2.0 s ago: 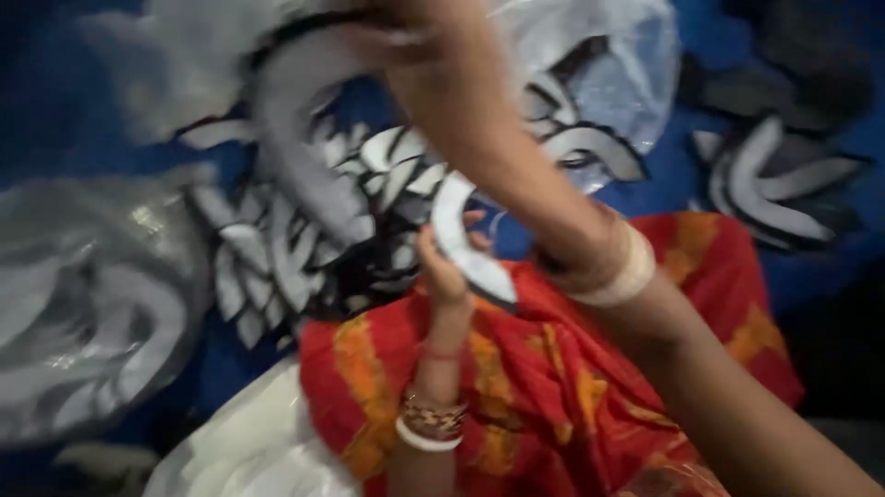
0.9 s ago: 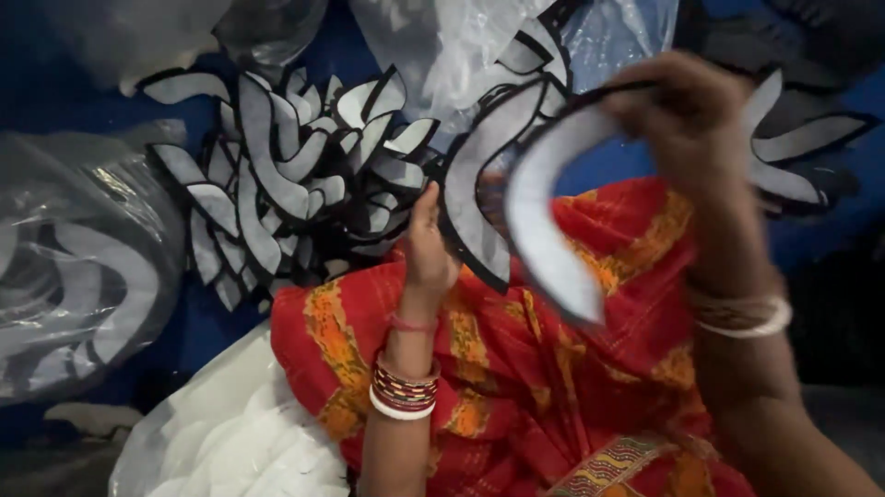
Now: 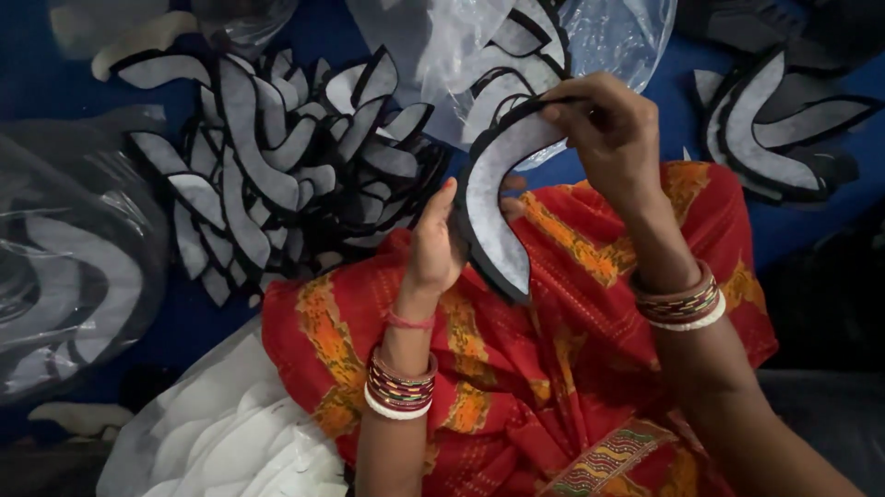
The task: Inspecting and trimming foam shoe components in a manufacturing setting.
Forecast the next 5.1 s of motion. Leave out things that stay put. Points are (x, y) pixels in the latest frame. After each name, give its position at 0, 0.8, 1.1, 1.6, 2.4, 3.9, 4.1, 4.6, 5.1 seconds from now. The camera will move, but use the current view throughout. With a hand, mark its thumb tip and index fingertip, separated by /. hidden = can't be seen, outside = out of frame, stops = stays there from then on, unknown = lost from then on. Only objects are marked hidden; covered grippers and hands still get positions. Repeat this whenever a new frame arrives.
curved white foam piece with black border: hidden hidden hidden hidden hidden hidden hidden (380, 128) (407, 178)
curved grey foam piece with black border: (484, 184) (483, 188) (479, 189) (483, 194) (431, 176) (376, 175) (370, 171) (219, 150) (245, 155)
curved grey foam piece with black border: hidden hidden hidden hidden hidden hidden hidden (613, 59) (544, 57)
left hand: (452, 182)/(501, 177) (448, 186)/(486, 184) (446, 178)/(494, 176) (449, 180)/(511, 188) (412, 177)/(458, 173) (361, 186)/(395, 140) (362, 185)/(393, 138) (359, 206)/(383, 176) (381, 191)/(413, 162)
right hand: (550, 110)/(552, 101) (547, 114)/(551, 100) (546, 115)/(555, 91) (611, 105)/(613, 66) (542, 155)/(530, 143) (472, 249)/(485, 197) (469, 242)/(487, 193) (402, 182)/(409, 151) (527, 56)/(568, 30)

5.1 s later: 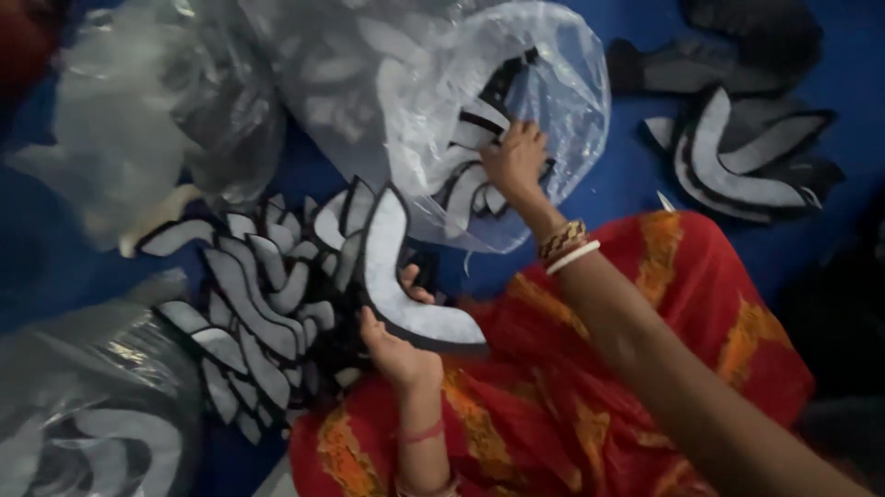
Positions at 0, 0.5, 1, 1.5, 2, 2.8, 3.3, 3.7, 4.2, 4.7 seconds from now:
curved grey foam piece with black border: (495, 149) (536, 101) (429, 282) (441, 280) (443, 279) (448, 279) (449, 279) (444, 290) (439, 294) (438, 297)
left hand: (364, 305)/(389, 271) (365, 295)/(396, 261) (395, 293)/(427, 271) (407, 287)/(460, 268) (407, 287)/(457, 269) (418, 289)/(468, 279) (421, 290)/(464, 282) (412, 290)/(470, 291) (401, 297)/(449, 277) (402, 301)/(452, 278)
right hand: (480, 150)/(511, 122) (612, 116)/(621, 112) (501, 199)/(502, 186) (508, 196)/(512, 185) (511, 200)/(513, 188) (509, 198)/(510, 189) (507, 200)/(508, 189) (505, 199)/(501, 180) (510, 218)/(504, 204) (506, 219)/(500, 206)

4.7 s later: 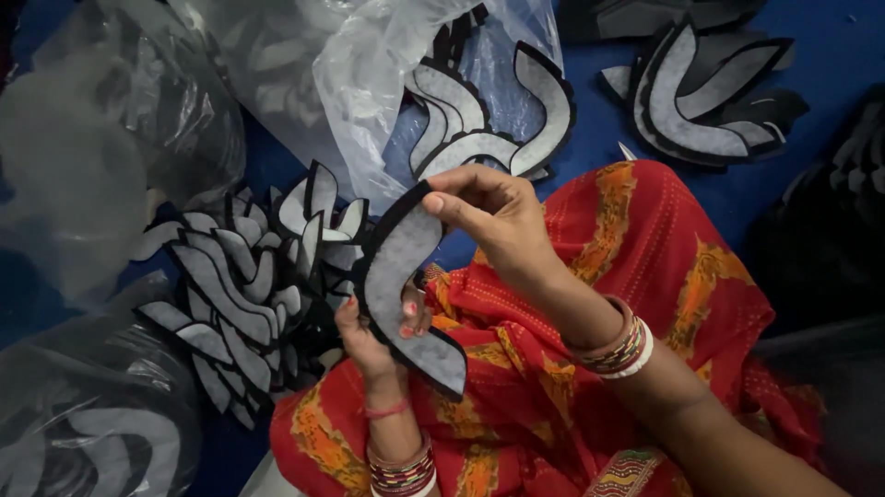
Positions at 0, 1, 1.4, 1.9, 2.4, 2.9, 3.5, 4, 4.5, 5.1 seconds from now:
curved white foam piece with black border: hidden hidden hidden hidden hidden hidden (345, 218) (344, 278) (342, 274) hidden
curved grey foam piece with black border: (386, 287) (380, 282) (380, 277) (340, 272) (323, 283) (330, 277) (166, 278) (162, 334) stops
curved grey foam piece with black border: (556, 110) (556, 110) (556, 110) (556, 110) (556, 110) (556, 110) (556, 110) (556, 110) (522, 130) (360, 298)
left hand: (349, 296)/(399, 266) (340, 296)/(387, 278) (336, 299)/(384, 273) (304, 297)/(338, 265) (294, 309)/(323, 282) (295, 307)/(332, 269) (344, 295)/(349, 272) (323, 292)/(354, 259) (322, 289)/(353, 256) (364, 271)/(383, 250)
right hand: (436, 201)/(430, 187) (409, 176)/(400, 161) (400, 177)/(390, 161) (410, 253)/(407, 254) (422, 370)/(413, 326) (415, 353)/(407, 300) (261, 324)/(251, 290) (495, 155)/(509, 134) (542, 139)/(550, 128) (372, 254)/(360, 251)

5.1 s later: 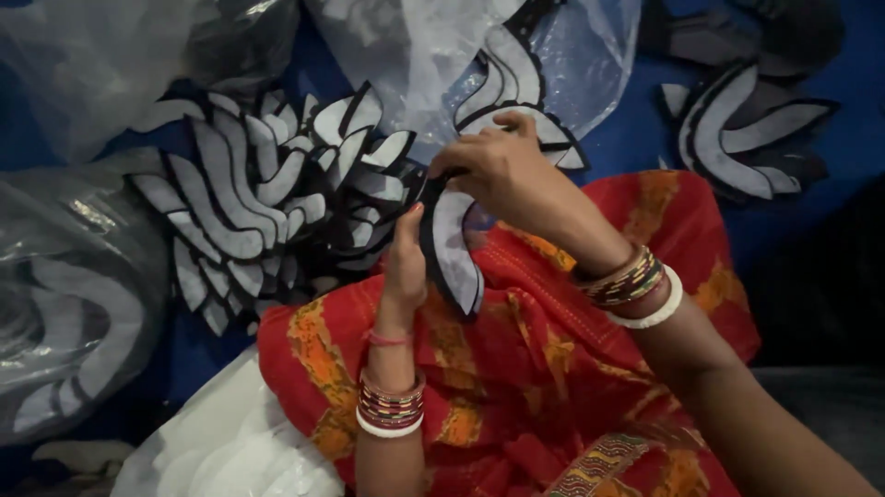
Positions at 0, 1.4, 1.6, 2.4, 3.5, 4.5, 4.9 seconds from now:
curved grey foam piece with black border: (449, 214) (432, 220) (439, 217) (455, 213) (401, 178) (349, 195) (346, 188)
left hand: (410, 215)/(430, 201) (419, 217)/(440, 209) (418, 216)/(433, 206) (418, 219)/(443, 213) (346, 217)/(381, 185) (327, 229)/(343, 206) (323, 221)/(339, 222)
right hand: (451, 186)/(441, 180) (451, 191)/(444, 185) (454, 191)/(446, 186) (455, 194)/(450, 185) (449, 296)/(460, 234) (430, 294)/(432, 239) (445, 291)/(432, 273)

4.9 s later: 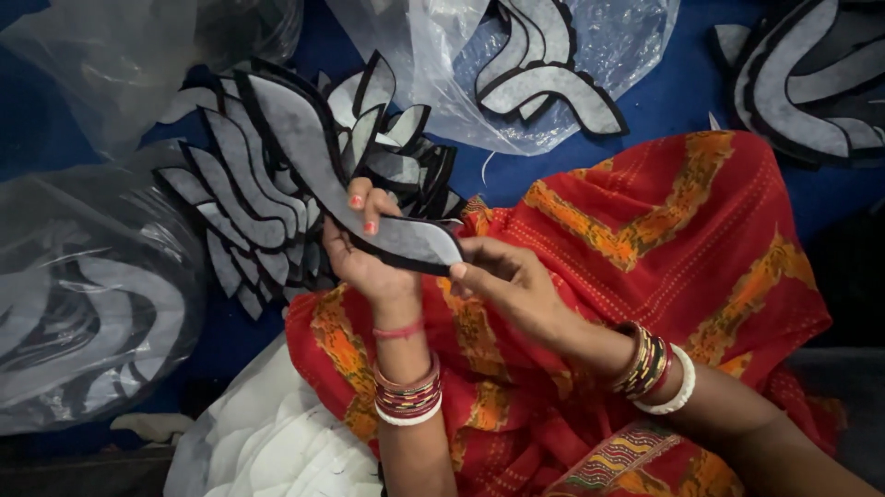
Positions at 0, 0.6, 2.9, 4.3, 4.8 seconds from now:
curved grey foam piece with black border: (329, 191) (422, 210) (452, 182) (421, 186) (366, 177)
left hand: (331, 205)/(347, 206) (389, 216)/(442, 196) (388, 220)/(446, 213) (363, 233)/(423, 200) (314, 223)/(338, 202)
right hand: (461, 274)/(447, 255) (501, 138)/(499, 131) (486, 110)/(483, 104) (445, 103)/(437, 109) (458, 180)/(443, 183)

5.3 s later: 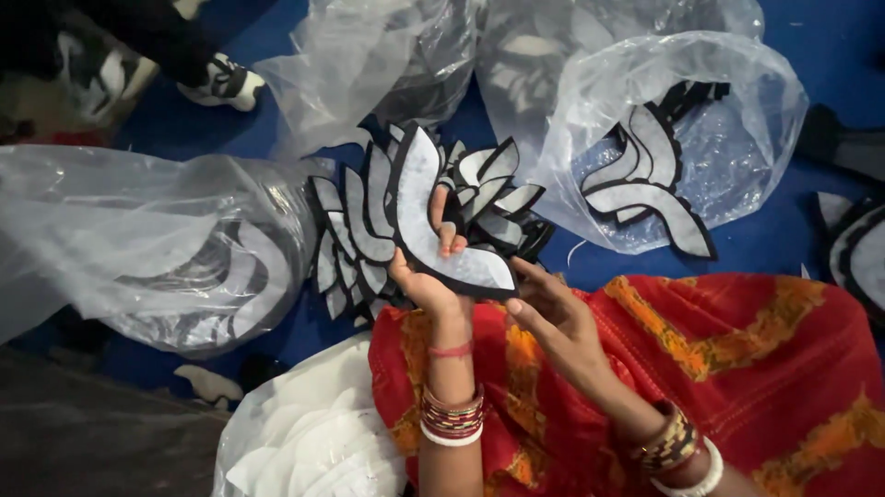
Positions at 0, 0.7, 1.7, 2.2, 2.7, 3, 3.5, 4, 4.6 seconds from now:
curved white foam piece with black border: hidden hidden (432, 212) (483, 239) (527, 241) hidden hidden hidden hidden
curved grey foam piece with black border: (418, 237) (397, 233) (297, 203) (337, 236) stops
curved grey foam piece with black border: (654, 197) (654, 197) (654, 197) (668, 206) (590, 313) (543, 270) (513, 233) (528, 226) (524, 222)
left hand: (392, 241)/(417, 188) (393, 248)/(406, 199) (446, 267)/(447, 244) (456, 239)/(496, 222) (508, 232)/(543, 230) (520, 260)/(549, 251) (484, 239)/(534, 217) (491, 236)/(538, 213) (494, 238)/(534, 207)
right hand: (511, 305)/(515, 263) (507, 294)/(510, 259) (447, 191)/(454, 161) (687, 250)/(715, 249) (645, 242)/(638, 227) (587, 213)/(577, 195) (562, 294)/(568, 280) (589, 268)/(584, 271) (580, 265)/(577, 268)

